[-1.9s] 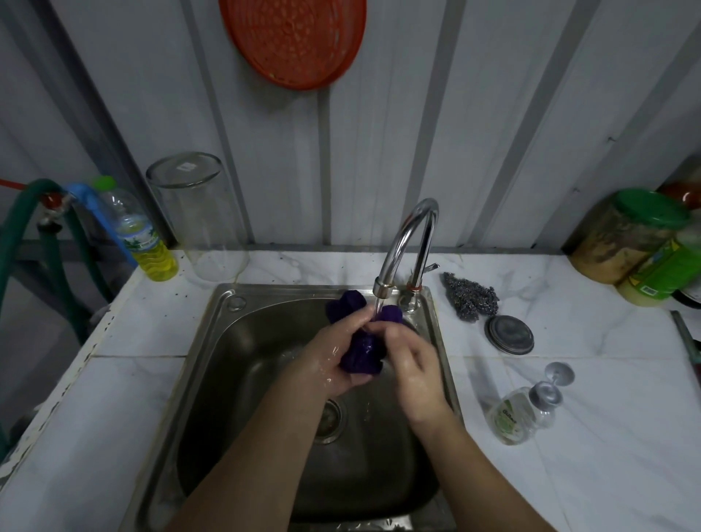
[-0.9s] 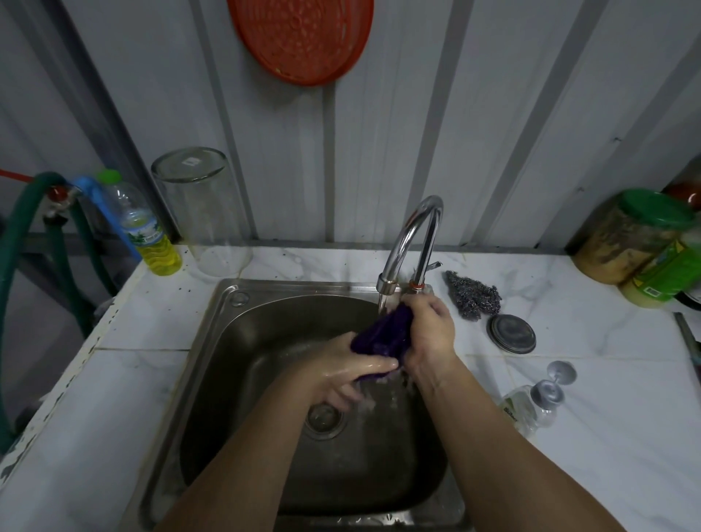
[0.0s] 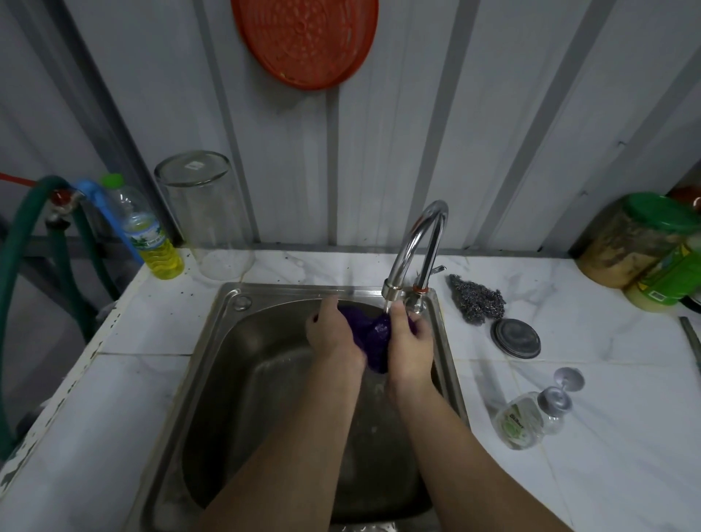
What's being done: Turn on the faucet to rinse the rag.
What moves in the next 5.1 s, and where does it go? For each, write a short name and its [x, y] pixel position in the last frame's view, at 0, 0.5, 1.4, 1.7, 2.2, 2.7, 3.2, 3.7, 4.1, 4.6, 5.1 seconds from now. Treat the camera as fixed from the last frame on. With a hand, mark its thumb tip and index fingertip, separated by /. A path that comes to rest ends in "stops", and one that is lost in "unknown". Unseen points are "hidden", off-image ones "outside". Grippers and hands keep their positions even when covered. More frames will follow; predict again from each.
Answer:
purple rag: [370, 335] [361, 336] [399, 358] [380, 339] [376, 349] [385, 352] [379, 325] [376, 334] [377, 338] [395, 385] [378, 355]
left hand: [342, 296]/[340, 302] [368, 312]/[386, 309] [392, 324]/[408, 330] [345, 329]/[369, 338] [365, 311]/[379, 322] [371, 319]/[395, 328] [373, 308]/[373, 306] [360, 303]/[375, 316] [351, 304]/[382, 322] [365, 300]/[382, 332] [396, 354]/[398, 351]
right hand: [394, 307]/[390, 313] [368, 303]/[366, 320] [400, 291]/[398, 306] [401, 276]/[389, 296] [351, 374]/[352, 372] [406, 291]/[395, 312] [376, 329]/[383, 312] [382, 319]/[373, 337] [387, 306]/[384, 307] [386, 340]/[380, 342] [396, 298]/[388, 299]

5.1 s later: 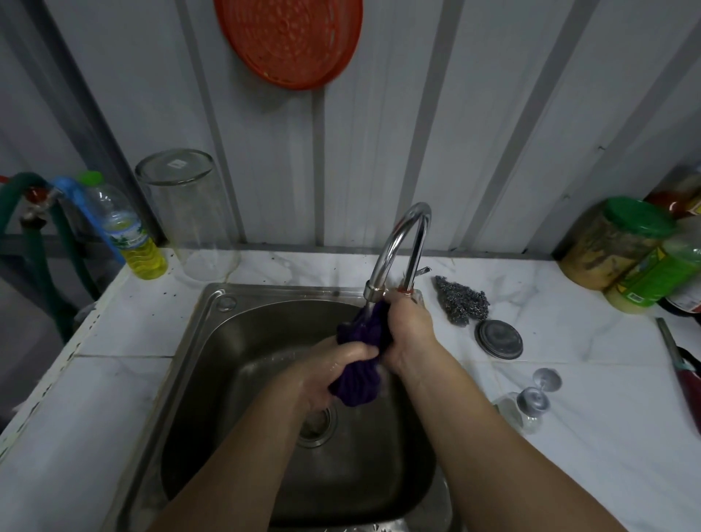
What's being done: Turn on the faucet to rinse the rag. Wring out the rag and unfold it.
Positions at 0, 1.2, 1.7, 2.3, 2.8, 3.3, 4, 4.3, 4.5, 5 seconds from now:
purple rag: [361, 356] [361, 339] [350, 351] [349, 368] [344, 366] [346, 340] [363, 367] [359, 353] [361, 368] [364, 369]
chrome faucet handle: [423, 271] [417, 293] hidden hidden hidden hidden hidden hidden hidden hidden
left hand: [378, 355]/[381, 352] [373, 331]/[383, 329] [363, 329]/[377, 327] [357, 377]/[353, 383] [323, 334]/[371, 365] [330, 284]/[332, 300] [366, 307]/[366, 358] [345, 325]/[349, 308] [349, 377]/[366, 364] [388, 406]/[377, 385]
right hand: [380, 300]/[372, 300] [429, 259]/[422, 274] [377, 312]/[329, 317] [335, 340]/[339, 337] [348, 317]/[354, 322] [371, 303]/[341, 320] [336, 332]/[350, 356] [372, 298]/[350, 323] [370, 309]/[365, 330] [355, 309]/[349, 342]

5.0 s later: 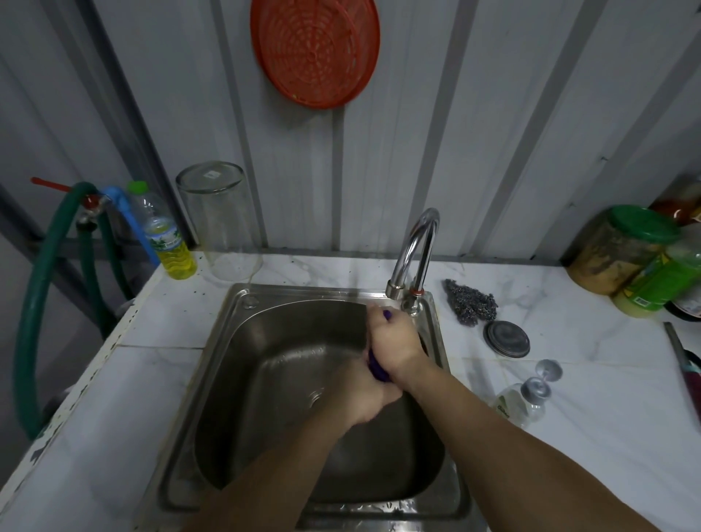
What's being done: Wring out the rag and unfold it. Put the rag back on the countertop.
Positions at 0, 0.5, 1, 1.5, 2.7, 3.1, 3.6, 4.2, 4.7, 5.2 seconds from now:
purple rag: [379, 360] [367, 373] [384, 358] [417, 357] [417, 347] [426, 374] [412, 348] [446, 408] outside outside
left hand: [401, 393]/[390, 376] [381, 388]/[373, 375] [345, 354]/[361, 366] [382, 408]/[406, 373] [385, 296]/[358, 253] [376, 329]/[384, 303] [379, 266]/[370, 236] [402, 389]/[387, 309] outside/[514, 466] [510, 515]/[501, 465]
right hand: [371, 305]/[366, 334] [395, 308]/[384, 337] [426, 297]/[404, 331] [398, 188]/[394, 238] [451, 282]/[430, 293] [448, 306]/[440, 289] [480, 272]/[472, 259] [460, 397]/[475, 308] outside/[575, 452] outside/[560, 474]

